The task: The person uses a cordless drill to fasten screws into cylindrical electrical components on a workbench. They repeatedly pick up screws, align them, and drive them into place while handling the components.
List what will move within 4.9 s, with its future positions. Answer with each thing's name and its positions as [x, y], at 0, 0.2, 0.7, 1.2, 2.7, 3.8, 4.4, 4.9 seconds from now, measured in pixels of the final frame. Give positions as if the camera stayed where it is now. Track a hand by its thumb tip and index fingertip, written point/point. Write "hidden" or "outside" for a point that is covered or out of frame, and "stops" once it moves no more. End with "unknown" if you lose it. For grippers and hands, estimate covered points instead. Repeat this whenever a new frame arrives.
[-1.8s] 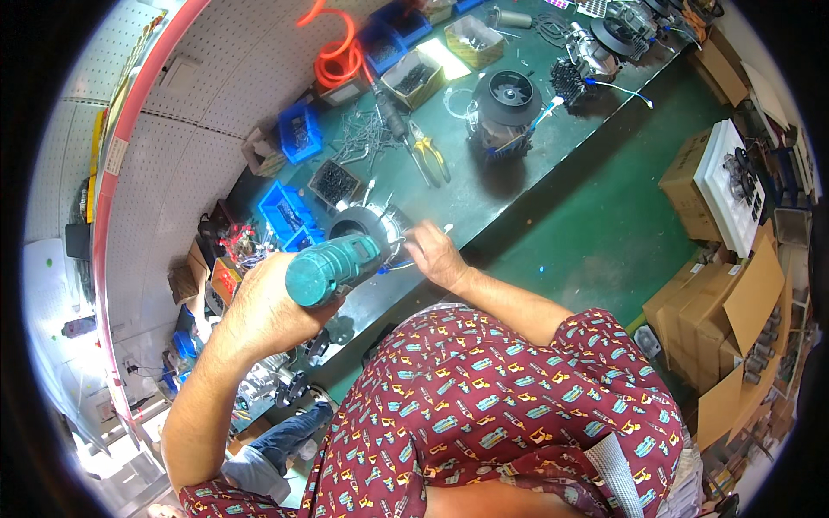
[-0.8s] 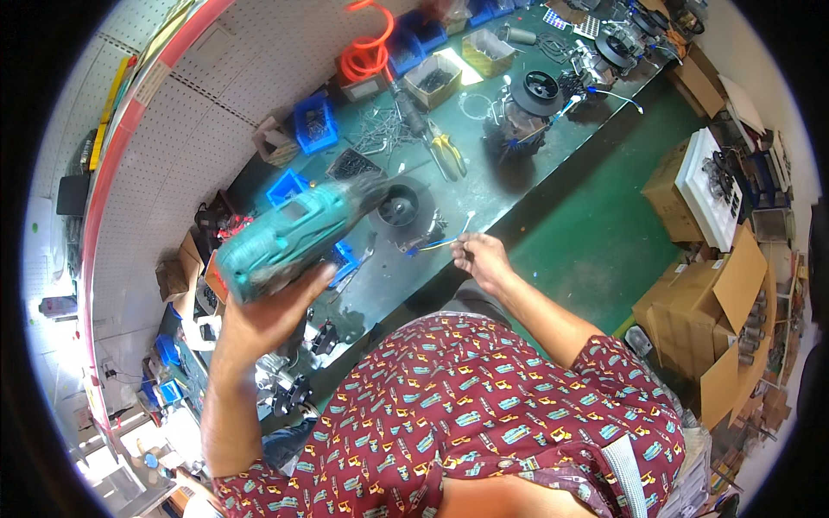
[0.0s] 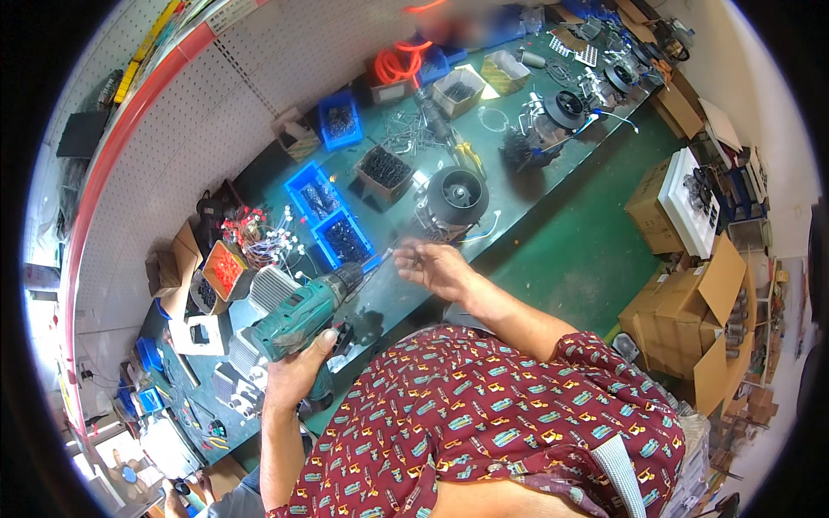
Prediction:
teal cordless drill: [302, 317] [299, 316] [300, 319] [301, 320] [324, 281] [402, 144] [411, 149] [365, 136]
left hand: [331, 337]/[323, 318] [329, 337]/[322, 317] [330, 338]/[321, 318] [331, 337]/[324, 326] [343, 304]/[336, 284] [378, 190]/[403, 164] [379, 198]/[400, 174] [381, 175]/[384, 140]
right hand: [417, 245]/[405, 242] [415, 246]/[403, 244] [412, 249]/[402, 244] [412, 235]/[406, 234] [441, 255]/[447, 256] [442, 244]/[455, 242] [442, 246]/[453, 240] [504, 217]/[500, 209]

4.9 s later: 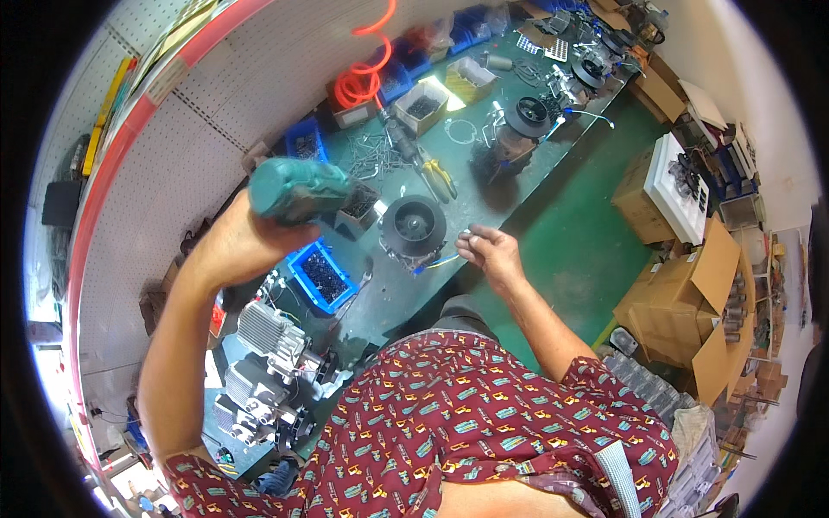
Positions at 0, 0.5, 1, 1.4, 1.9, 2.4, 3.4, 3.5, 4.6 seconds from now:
teal cordless drill: [301, 192] [342, 186] [353, 183] [351, 188] [319, 317] [326, 387] [350, 338] [350, 337] [403, 246]
left hand: [319, 231]/[322, 192] [320, 274]/[305, 274] [332, 285]/[316, 286] [330, 289]/[314, 292] [322, 365]/[308, 357] [337, 404]/[325, 393] [354, 383]/[342, 369] [355, 383]/[342, 369] [400, 337]/[380, 329]
right hand: [472, 238]/[469, 229] [423, 204]/[411, 199] [406, 213]/[397, 207] [417, 196]/[405, 190] [439, 274]/[432, 278] [403, 273]/[401, 275] [405, 271]/[404, 278] [405, 271]/[404, 278] [413, 278]/[414, 288]

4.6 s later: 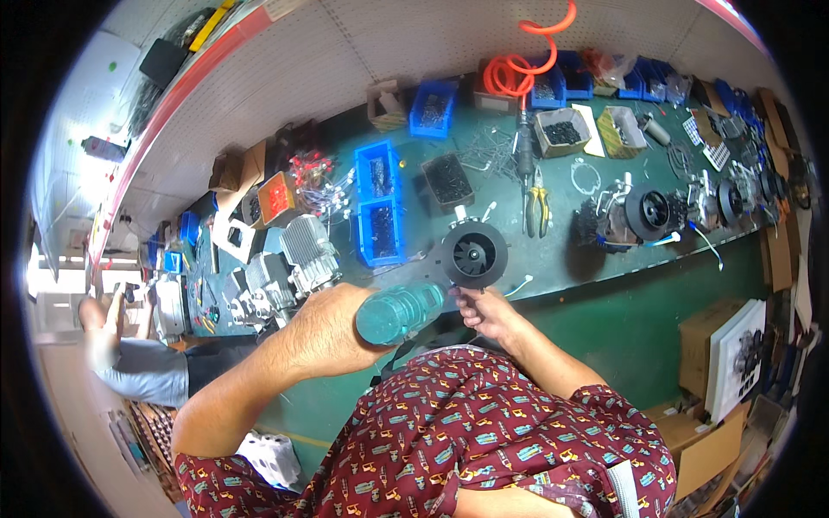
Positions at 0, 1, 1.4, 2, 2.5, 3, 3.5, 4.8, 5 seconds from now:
teal cordless drill: [402, 312] [400, 285] [420, 250] [410, 280] stops
pneumatic screwdriver with orange hose: [525, 152] [525, 152] [529, 159] [531, 147] [523, 169] [431, 151] [379, 163] [378, 185] [381, 185]
left hand: [395, 343]/[386, 324] [401, 309]/[386, 285] [418, 287]/[409, 261] [383, 321]/[378, 309] [420, 219]/[421, 199] [447, 121]/[448, 122] [411, 151]/[396, 132] [401, 165]/[389, 152] [403, 168]/[391, 153]
right hand: [460, 286]/[454, 294] [504, 294]/[501, 300] [528, 191]/[538, 186] [525, 166]/[542, 169] [518, 201]/[538, 180] [500, 223]/[510, 180] [468, 284]/[498, 238] [468, 279]/[491, 241] [469, 279]/[491, 242]

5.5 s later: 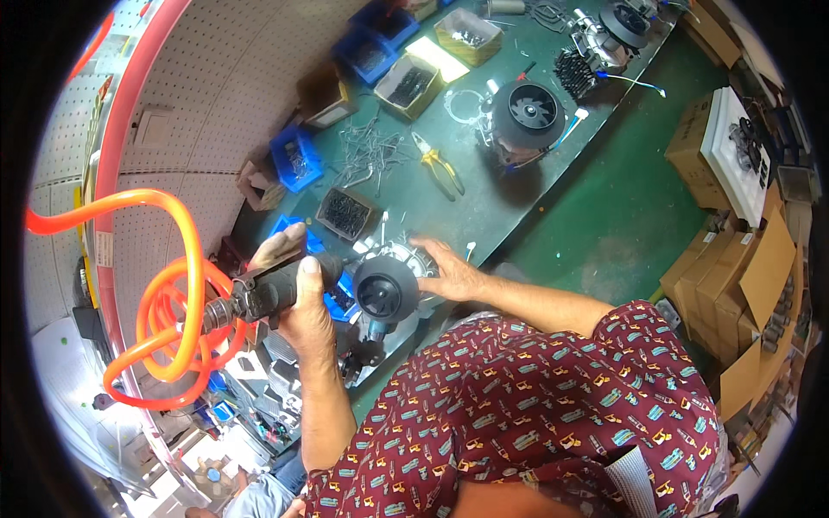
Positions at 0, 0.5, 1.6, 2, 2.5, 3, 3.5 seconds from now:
motor assembly with black round fan: [389, 281] [386, 285] [384, 251] [395, 242] [395, 241] [399, 238] [395, 247]
pneumatic screwdriver with orange hose: [278, 286] [288, 286] [260, 377] [299, 363] [305, 355] [331, 329] [330, 327]
left hand: [310, 261]/[278, 241] [330, 250]/[313, 250] [266, 348]/[249, 343] [312, 340]/[295, 334] [320, 332]/[306, 327] [361, 316]/[342, 302] [364, 305]/[347, 306]
right hand: [417, 287]/[413, 241] [416, 289]/[412, 244] [406, 259]/[410, 216] [408, 252]/[423, 213] stops

